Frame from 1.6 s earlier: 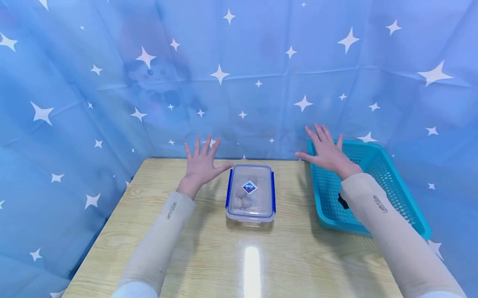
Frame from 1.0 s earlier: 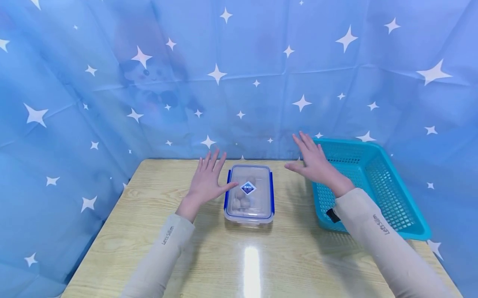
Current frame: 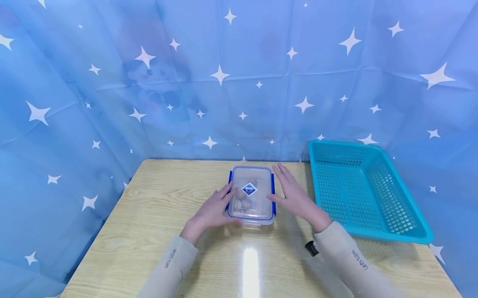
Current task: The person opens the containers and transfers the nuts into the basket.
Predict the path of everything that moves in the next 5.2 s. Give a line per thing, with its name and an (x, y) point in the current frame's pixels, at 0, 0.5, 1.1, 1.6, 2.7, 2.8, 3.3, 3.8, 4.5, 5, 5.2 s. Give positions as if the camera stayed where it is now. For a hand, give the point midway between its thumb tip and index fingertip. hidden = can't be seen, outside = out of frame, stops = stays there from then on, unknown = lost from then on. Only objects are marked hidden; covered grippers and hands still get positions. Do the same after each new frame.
right hand: (277, 181) (278, 188) (279, 189) (280, 192) (282, 193) (284, 196) (279, 190) (270, 203) stops

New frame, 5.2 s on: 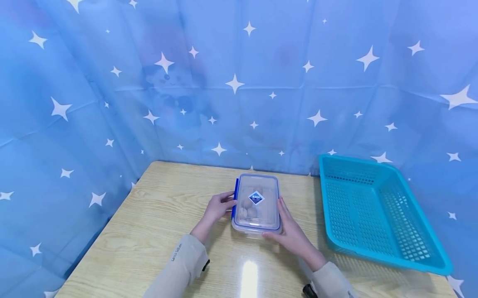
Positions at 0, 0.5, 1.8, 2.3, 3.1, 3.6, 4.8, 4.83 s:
clear plastic lid with blue rim: (258, 202) (258, 202) (256, 203) (256, 203) (256, 199) (256, 191) (250, 179) (250, 178)
left hand: (241, 197) (236, 202) (244, 207) (244, 206) (245, 204) (241, 197) (231, 185) (231, 185)

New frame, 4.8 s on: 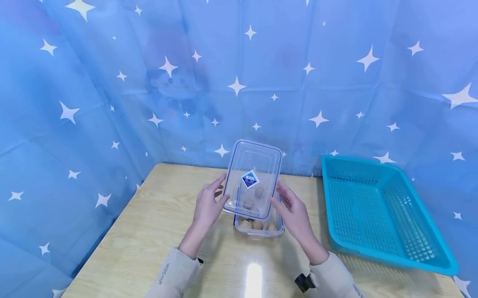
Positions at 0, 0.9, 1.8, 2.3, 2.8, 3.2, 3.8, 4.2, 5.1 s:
clear plastic lid with blue rim: (252, 179) (253, 175) (249, 184) (241, 185) (231, 188) (222, 190) (206, 192) (197, 196) (192, 209)
left hand: (233, 185) (230, 178) (228, 183) (223, 186) (213, 191) (203, 194) (186, 198) (176, 203) (173, 217)
right hand: (281, 190) (286, 182) (282, 187) (275, 191) (264, 197) (253, 200) (234, 204) (223, 207) (215, 217)

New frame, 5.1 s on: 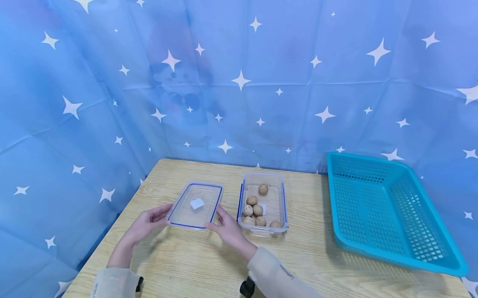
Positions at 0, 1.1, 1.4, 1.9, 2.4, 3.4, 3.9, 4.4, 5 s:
brown walnut: (258, 210) (258, 210) (258, 210) (258, 210) (258, 210) (255, 205) (271, 181) (320, 159) (349, 173)
left hand: (176, 213) (178, 210) (192, 202) (234, 201) (251, 207) stops
right hand: (218, 214) (214, 209) (219, 201) (252, 192) (263, 197) (261, 204) (277, 182) (326, 157) (357, 170)

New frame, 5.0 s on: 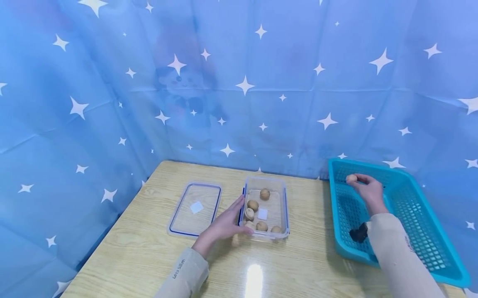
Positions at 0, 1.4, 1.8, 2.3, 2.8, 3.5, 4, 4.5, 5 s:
brown walnut: (351, 179) (330, 198) stops
right hand: (359, 176) (335, 197) (335, 197) (338, 194) (340, 182) (304, 176) (271, 198) (257, 210) (256, 214)

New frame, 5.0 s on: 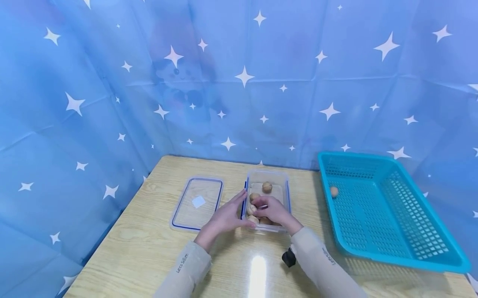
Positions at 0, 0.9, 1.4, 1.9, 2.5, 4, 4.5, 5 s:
pale walnut: (252, 209) (252, 208) (257, 192) (295, 159) (337, 158) (347, 196) stops
right hand: (258, 208) (258, 207) (266, 191) (302, 158) (345, 157) (353, 191) (357, 182) (350, 170)

